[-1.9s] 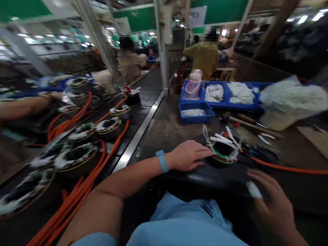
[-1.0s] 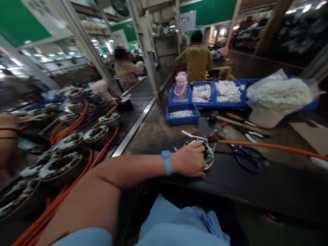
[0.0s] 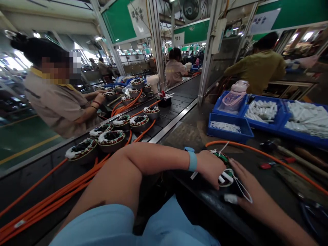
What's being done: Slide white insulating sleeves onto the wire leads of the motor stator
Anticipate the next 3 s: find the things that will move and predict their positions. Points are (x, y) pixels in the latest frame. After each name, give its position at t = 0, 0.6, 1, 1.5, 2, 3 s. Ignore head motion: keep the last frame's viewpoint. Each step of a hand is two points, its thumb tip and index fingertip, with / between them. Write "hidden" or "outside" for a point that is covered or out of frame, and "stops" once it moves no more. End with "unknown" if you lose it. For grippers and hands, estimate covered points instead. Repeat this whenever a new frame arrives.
motor stator with white-sleeved leads: (221, 171) (225, 173) (225, 176) (228, 176) (225, 168) (233, 171)
left hand: (220, 190)/(218, 176) (226, 194)/(225, 185) (214, 188)/(220, 175) (222, 181)/(236, 165) (210, 173)/(214, 169) (226, 187)/(229, 170)
right hand: (229, 190)/(233, 162) (223, 188)/(232, 164) (223, 188)/(232, 164) (226, 186)/(233, 163) (233, 193)/(230, 174) (247, 192)/(240, 177)

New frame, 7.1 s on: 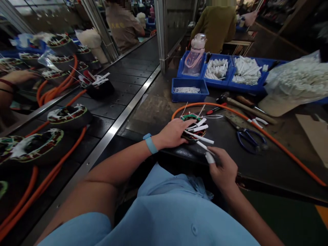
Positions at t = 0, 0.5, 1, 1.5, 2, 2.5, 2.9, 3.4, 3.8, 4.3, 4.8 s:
motor stator with white-sleeved leads: (192, 128) (192, 127) (190, 125) (191, 127) (195, 127) (197, 127) (197, 127) (197, 124) (195, 125) (206, 127) (206, 125)
left hand: (187, 143)/(197, 122) (188, 141)/(196, 121) (186, 134)/(196, 122) (187, 137)/(199, 123) (191, 133)/(195, 124) (193, 134)/(201, 120) (195, 134)/(203, 123) (198, 131)/(204, 123) (204, 139)/(200, 125) (206, 140)/(205, 125) (205, 131)/(207, 122)
right hand: (211, 155)/(207, 150) (204, 147)/(200, 142) (191, 142)/(185, 133) (191, 139)/(186, 132) (202, 139)/(198, 135) (205, 153)/(201, 146) (208, 137)/(210, 130) (209, 127)/(204, 126) (208, 128)/(204, 125) (226, 129)/(222, 123) (214, 117)/(210, 115)

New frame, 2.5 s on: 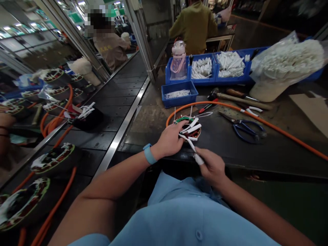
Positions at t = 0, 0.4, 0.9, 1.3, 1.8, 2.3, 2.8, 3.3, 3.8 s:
motor stator with white-sleeved leads: (187, 131) (187, 130) (188, 127) (186, 128) (196, 129) (196, 127) (193, 130) (190, 131) (191, 132)
left hand: (185, 138)/(190, 123) (185, 138)/(192, 125) (190, 133)/(194, 125) (197, 141)/(191, 127) (199, 141)/(196, 127) (197, 132)/(197, 123) (193, 131)/(190, 122) (188, 141)/(189, 125) (188, 140)/(188, 127)
right hand: (199, 155)/(194, 148) (199, 138)/(201, 131) (200, 128)/(195, 127) (199, 129)/(195, 127) (215, 127)/(210, 122) (202, 117)/(198, 116) (196, 122)/(189, 127) (201, 133)/(191, 130) (201, 131)/(191, 131)

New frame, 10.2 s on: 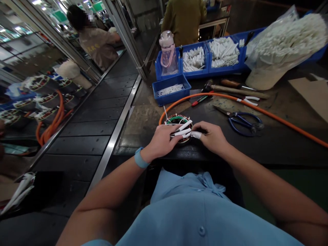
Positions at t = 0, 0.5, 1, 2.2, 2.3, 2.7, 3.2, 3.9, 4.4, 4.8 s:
motor stator with white-sleeved leads: (179, 129) (179, 128) (179, 129) (176, 121) (174, 122) (177, 125) stops
white zip tie: hidden hidden hidden hidden hidden (212, 125) (204, 149) (192, 134) stops
left hand: (182, 136)/(185, 126) (184, 136)/(187, 129) (193, 140)/(186, 130) (182, 131)/(185, 122) (183, 132)/(184, 122) (185, 135)/(187, 125) (188, 135)/(188, 126) (186, 135)/(189, 126) stops
right hand: (194, 133)/(192, 130) (194, 125)/(189, 126) (196, 129)/(179, 113) (326, 23)/outside (323, 19)/outside (236, 148)/(234, 148) (227, 172)/(225, 173) (192, 137)/(197, 133) stops

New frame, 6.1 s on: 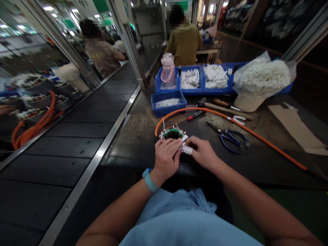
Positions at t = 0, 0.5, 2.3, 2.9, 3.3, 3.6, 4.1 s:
motor stator with white-sleeved leads: (172, 140) (168, 144) (180, 144) stops
white zip tie: (182, 147) hidden (153, 148) (155, 149) (154, 149) (154, 153) (158, 141)
white zip tie: hidden hidden hidden (198, 176) (193, 168) (190, 157) (188, 150)
left hand: (180, 150)/(185, 143) (177, 154)/(173, 151) (179, 154)/(185, 144) (181, 155)/(188, 143) (182, 154)/(186, 137) (182, 154)/(189, 151) (182, 155)/(189, 150)
right hand: (183, 147)/(186, 147) (177, 138)/(180, 142) unknown

